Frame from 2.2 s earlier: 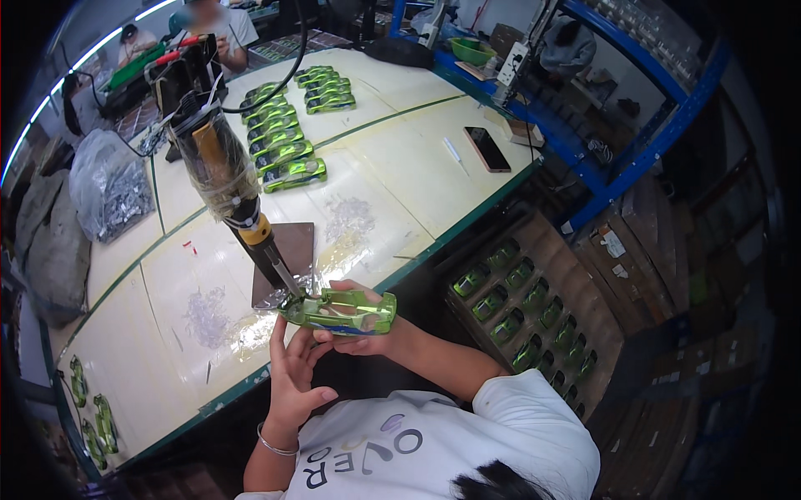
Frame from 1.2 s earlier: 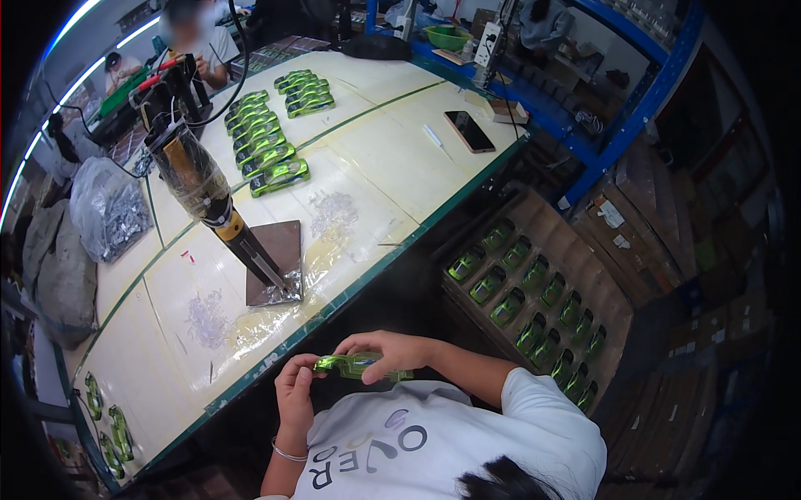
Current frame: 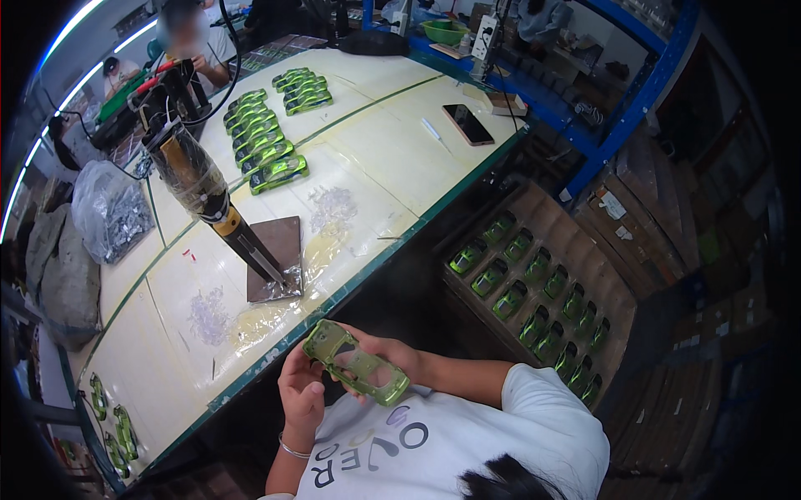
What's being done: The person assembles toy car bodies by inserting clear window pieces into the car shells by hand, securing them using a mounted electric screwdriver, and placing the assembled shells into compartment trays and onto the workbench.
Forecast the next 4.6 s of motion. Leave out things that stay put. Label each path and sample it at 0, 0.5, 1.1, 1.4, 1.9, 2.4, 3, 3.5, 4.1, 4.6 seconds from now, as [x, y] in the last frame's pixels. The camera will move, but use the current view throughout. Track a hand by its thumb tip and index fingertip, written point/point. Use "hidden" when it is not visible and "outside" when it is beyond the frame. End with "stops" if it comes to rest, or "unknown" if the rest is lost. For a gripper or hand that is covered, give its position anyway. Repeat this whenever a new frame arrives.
green toy car shell: [357, 362] [351, 364] [356, 357] [349, 353] [343, 342] [324, 333] [296, 317] [300, 311] [316, 329] [319, 170]
left hand: [317, 382]/[310, 342] [300, 360]/[306, 342] [299, 354]/[317, 335] [356, 390]/[320, 326] [357, 371]/[323, 309] [339, 357]/[312, 301] [292, 332]/[293, 283] [295, 320]/[298, 286] [313, 344]/[309, 311] [297, 368]/[298, 359]
right hand: [362, 351]/[322, 332] [359, 345]/[326, 326] [361, 338]/[330, 320] [358, 333]/[334, 311] [365, 314]/[337, 304] [345, 306]/[322, 294] [329, 274]/[307, 271] [333, 268]/[305, 283] [341, 290]/[311, 312] [319, 172]/[308, 157]

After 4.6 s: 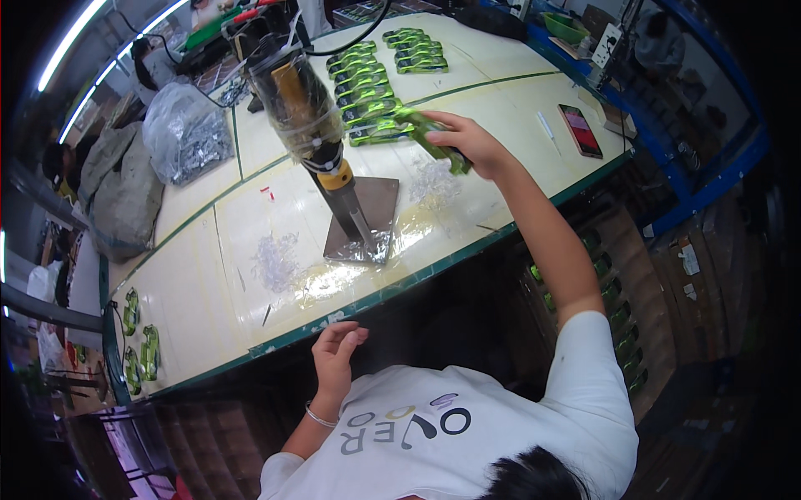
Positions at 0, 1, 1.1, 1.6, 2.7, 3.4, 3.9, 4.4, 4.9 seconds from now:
green toy car shell: [433, 139] hidden hidden hidden hidden [379, 112] stops
green toy car shell: [150, 352] [150, 352] [150, 352] [175, 330] [372, 349] [395, 342] [387, 321] stops
left hand: [355, 334]/[357, 326] [267, 324]/[268, 323] [192, 323]/[178, 323] [191, 342]/[190, 343] [259, 268]/[256, 267] [257, 284]/[260, 279] [362, 339]/[363, 318] [368, 338]/[365, 318] [371, 342]/[370, 319]
right hand: [429, 140]/[417, 122] [412, 104]/[408, 90] [453, 120]/[451, 109] [469, 318]/[451, 302] [375, 371]/[364, 322] [394, 366]/[384, 314] [403, 349]/[397, 283] [408, 337]/[397, 280] [408, 340]/[395, 283]

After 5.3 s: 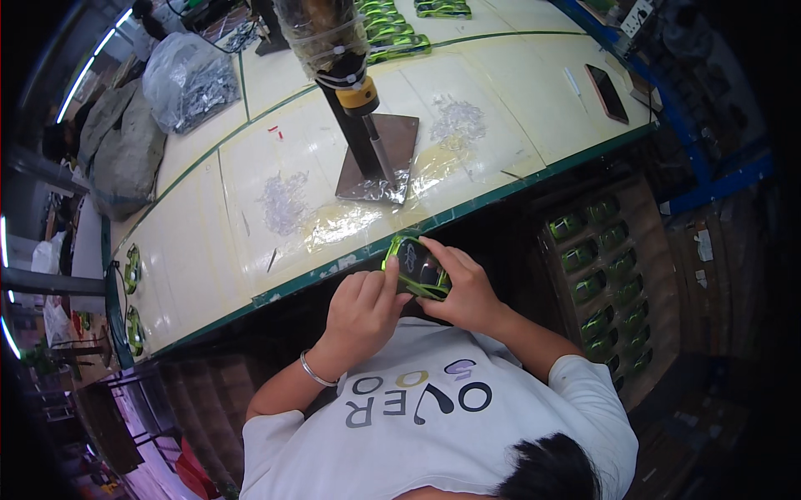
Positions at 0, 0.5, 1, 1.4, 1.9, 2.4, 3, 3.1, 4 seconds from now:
green toy car shell: [417, 267] [409, 290] [412, 287] [403, 296] [406, 293] [413, 298] [446, 273] [445, 274] [433, 283]
left hand: [399, 293]/[398, 258] [384, 294]/[394, 282] [361, 270]/[384, 265] [352, 277]/[375, 275] [357, 273]/[376, 275] [371, 277]/[391, 279] [429, 268]/[439, 262] [429, 269]/[438, 262] [426, 280]/[433, 272]
right hand: [425, 297]/[424, 238] [428, 312]/[414, 261] [437, 220]/[440, 196] [435, 151]/[437, 150] [497, 144]/[491, 141] [503, 202]/[493, 193] [468, 248]/[463, 245] [467, 248]/[462, 245] [453, 265]/[433, 251]

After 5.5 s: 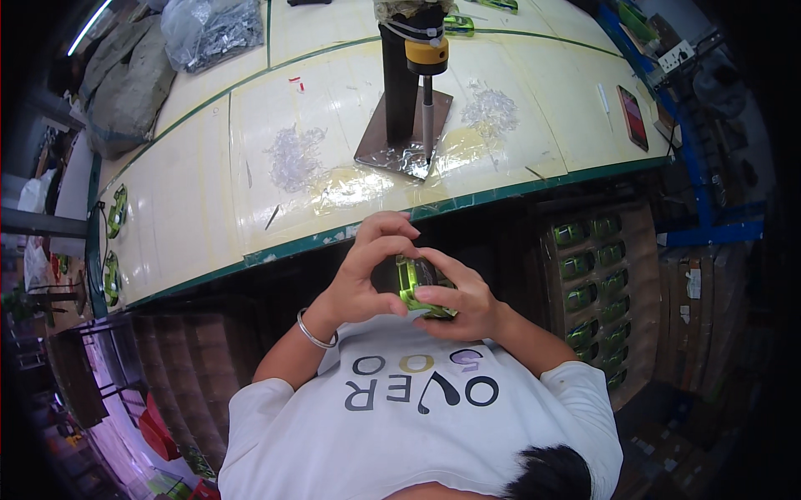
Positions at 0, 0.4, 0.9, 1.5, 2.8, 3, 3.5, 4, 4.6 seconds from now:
green toy car shell: [423, 285] [423, 298] [424, 308] [454, 257] [459, 210] [464, 210] [465, 206] [474, 193] [477, 188]
left hand: [404, 307]/[414, 254] [376, 266]/[398, 257] [375, 270]/[388, 256] [447, 290]/[430, 207] [429, 217]/[425, 165] [447, 217]/[425, 165] [459, 239]/[419, 166] [460, 289]/[403, 174] [462, 297]/[406, 176]
right hand: [420, 317]/[412, 290] [422, 333]/[406, 263] [423, 332]/[399, 258] [479, 229]/[447, 209] [487, 176]/[434, 174] [495, 178]/[442, 171] [481, 174]/[443, 166] [479, 157]/[439, 173] [481, 153]/[439, 170]

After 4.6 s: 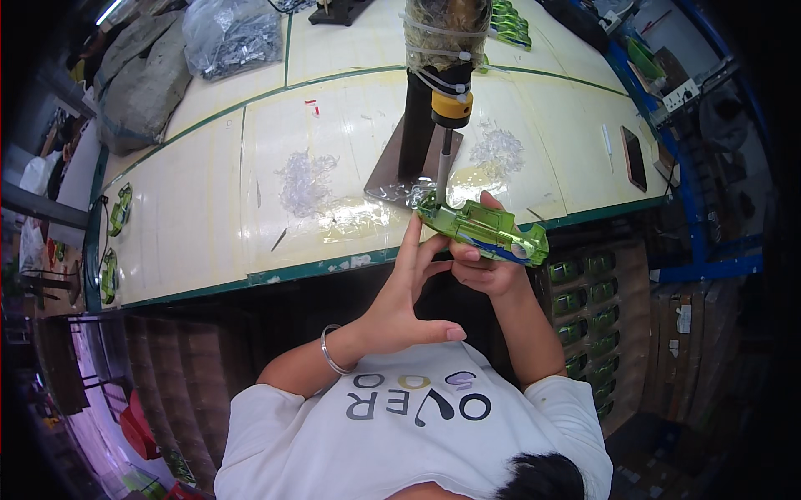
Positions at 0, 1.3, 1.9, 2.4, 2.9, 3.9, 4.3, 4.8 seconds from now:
green toy car shell: [482, 230] [426, 321] [424, 314] [425, 317] [423, 319] [468, 247] [470, 248] [463, 243]
left hand: [461, 333]/[415, 213] [404, 336]/[404, 285] [395, 299]/[399, 285] [397, 311]/[402, 284] [413, 333]/[413, 280] [441, 271]/[438, 216] [440, 265]/[437, 218] [429, 261]/[427, 213]
right hand: [486, 195]/[447, 210] [436, 334]/[438, 284] [444, 319]/[434, 288] [440, 323]/[425, 288] [425, 334]/[421, 283] [496, 206]/[436, 219] [500, 207]/[440, 218] [479, 206]/[443, 215]

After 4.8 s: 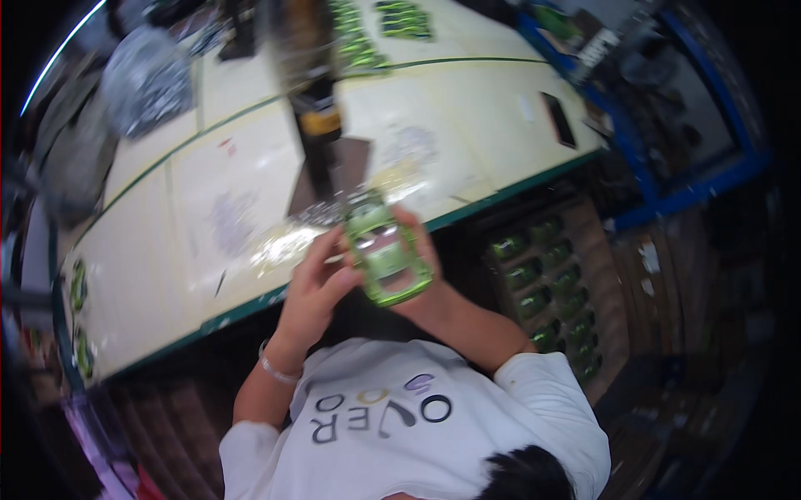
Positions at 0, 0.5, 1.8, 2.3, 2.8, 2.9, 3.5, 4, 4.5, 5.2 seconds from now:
green toy car shell: [384, 249] [441, 262] [383, 83] stops
green toy car shell: [79, 285] [79, 285] [80, 281] [129, 291] [316, 344] [330, 336] [359, 323] [361, 326] [378, 310] [357, 320]
left hand: [356, 273]/[348, 227] [344, 309]/[350, 281] [99, 284]/[85, 277] [145, 299]/[146, 293] [201, 225]/[204, 212] [204, 222]/[207, 219] [197, 226]/[198, 225] [202, 236]/[205, 236] [270, 303]/[268, 280] [342, 327]/[347, 306]
right hand: [395, 208]/[360, 226] [441, 228]/[407, 235] [498, 183]/[501, 174] [362, 308]/[350, 285] [333, 343]/[325, 298] [337, 344]/[331, 299] [335, 338]/[331, 301] [335, 340]/[335, 301] [367, 338]/[373, 273] [373, 325]/[375, 267]

